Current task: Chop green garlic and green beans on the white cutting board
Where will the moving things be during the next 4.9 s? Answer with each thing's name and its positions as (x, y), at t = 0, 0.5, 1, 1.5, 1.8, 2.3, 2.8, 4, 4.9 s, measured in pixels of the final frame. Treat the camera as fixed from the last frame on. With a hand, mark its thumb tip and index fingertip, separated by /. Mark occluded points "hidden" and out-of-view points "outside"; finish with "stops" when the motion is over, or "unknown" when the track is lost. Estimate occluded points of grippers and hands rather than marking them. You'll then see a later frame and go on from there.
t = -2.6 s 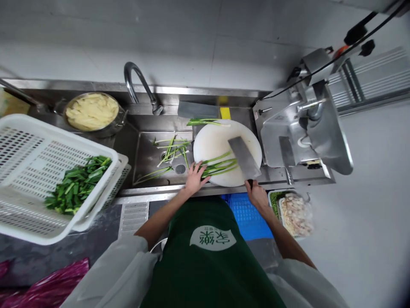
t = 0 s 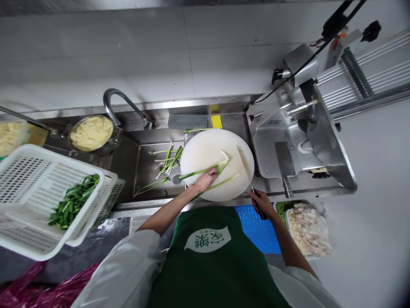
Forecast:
cleaver with black handle: (246, 169) (244, 170) (246, 168) (232, 171) (243, 165) (239, 169) (232, 163) (222, 160) (217, 160)
bunch of green garlic: (208, 175) (207, 175) (207, 173) (203, 177) (206, 173) (204, 176) (201, 179) stops
left hand: (214, 177)/(215, 180) (210, 170)/(211, 172) (212, 177)/(212, 179) (206, 185)/(204, 171) (202, 181)/(202, 169) (211, 170)/(209, 164) (221, 178)/(220, 166) (215, 176)/(214, 163) (211, 177)/(207, 165)
right hand: (248, 191)/(253, 199) (247, 191)/(252, 199) (248, 191)/(251, 199) (234, 197)/(240, 197) (245, 194)/(248, 197) (243, 187)/(245, 182) (234, 180)/(238, 175) (225, 176)/(229, 169) (222, 175)/(224, 169)

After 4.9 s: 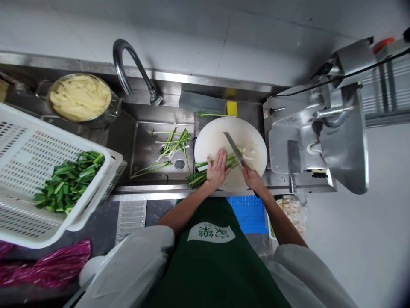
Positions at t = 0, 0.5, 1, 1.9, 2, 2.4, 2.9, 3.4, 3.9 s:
cleaver with black handle: (235, 151) (224, 166) (230, 152) (230, 147) (224, 157) (221, 166) (222, 168) (223, 169) (227, 146)
bunch of green garlic: (217, 168) (218, 166) (221, 164) (224, 161) (227, 159) (229, 157) (229, 157) (233, 155) (230, 155)
left hand: (229, 168)/(225, 154) (222, 172)/(224, 162) (229, 166)/(224, 154) (226, 167)/(222, 155) (226, 168)/(222, 157) (221, 172)/(220, 162) (227, 166)/(221, 153) (222, 172)/(220, 162) (224, 168)/(218, 153)
right hand: (240, 167)/(240, 160) (225, 186)/(232, 176) (237, 170)/(240, 162) (236, 167)/(236, 159) (231, 175)/(234, 165) (224, 187)/(230, 177) unknown

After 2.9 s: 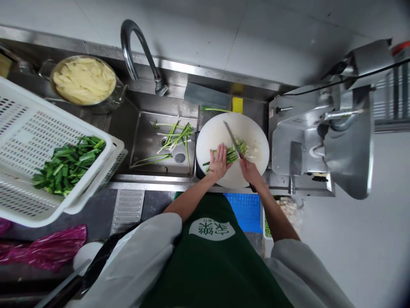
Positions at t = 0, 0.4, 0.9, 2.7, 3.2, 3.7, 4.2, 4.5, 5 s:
cleaver with black handle: (223, 165) (224, 167) (230, 144) (220, 153) (207, 163) (253, 146) (243, 153) (262, 155) (251, 151)
bunch of green garlic: (231, 154) (235, 153) (232, 153) (231, 153) (229, 153) (232, 152) (237, 150) (235, 151) (239, 148)
left hand: (228, 163)/(224, 150) (222, 169)/(222, 159) (226, 165)/(221, 150) (219, 173)/(218, 167) (215, 175)/(215, 174) (216, 166)/(218, 160) (243, 152)/(238, 141) (235, 142)/(233, 132) (248, 163)/(245, 146)

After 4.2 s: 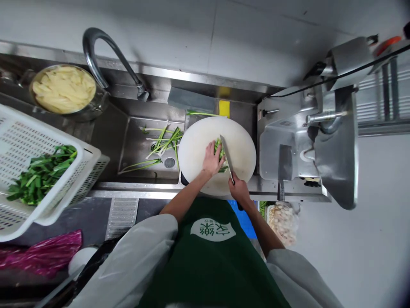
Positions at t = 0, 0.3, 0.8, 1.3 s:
cleaver with black handle: (227, 158) (247, 160) (235, 155) (220, 158)
left hand: (226, 157)/(221, 145) (218, 147)/(216, 136) (232, 168)/(229, 151) (229, 162)/(227, 154)
right hand: (231, 178)/(231, 171) (251, 177)/(251, 184) (234, 173)/(238, 177) (219, 177)/(224, 182)

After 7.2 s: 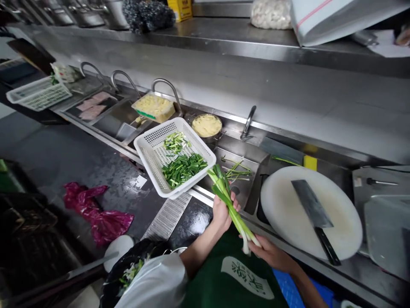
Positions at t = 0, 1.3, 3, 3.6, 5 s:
cleaver with black handle: (312, 206) (346, 205) (366, 228) (337, 227) (351, 228)
bunch of green garlic: (231, 208) (276, 201) (299, 208) (297, 215) (303, 215)
left hand: (233, 191)/(232, 187) (284, 207)/(273, 200) (247, 183)/(244, 183) (286, 224)/(288, 209) (292, 227)/(293, 211)
right hand: (247, 239)/(239, 236) (347, 235)/(342, 223) (356, 261)/(354, 250) (335, 268)/(337, 246) (349, 269)/(358, 249)

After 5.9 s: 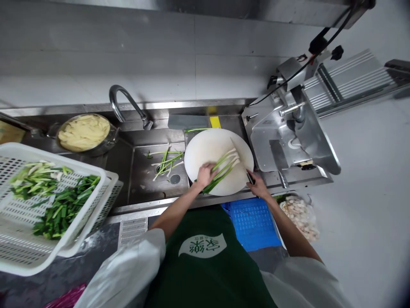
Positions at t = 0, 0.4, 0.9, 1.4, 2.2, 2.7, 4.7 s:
cleaver with black handle: (235, 158) (233, 157) (225, 165) (222, 152) (218, 155) (218, 170) (217, 155)
left hand: (216, 171)/(215, 167) (225, 176)/(221, 162) (224, 175)/(222, 168) (224, 174)/(220, 163) (225, 176)/(220, 164) (221, 184)/(220, 175) (221, 179)/(212, 166)

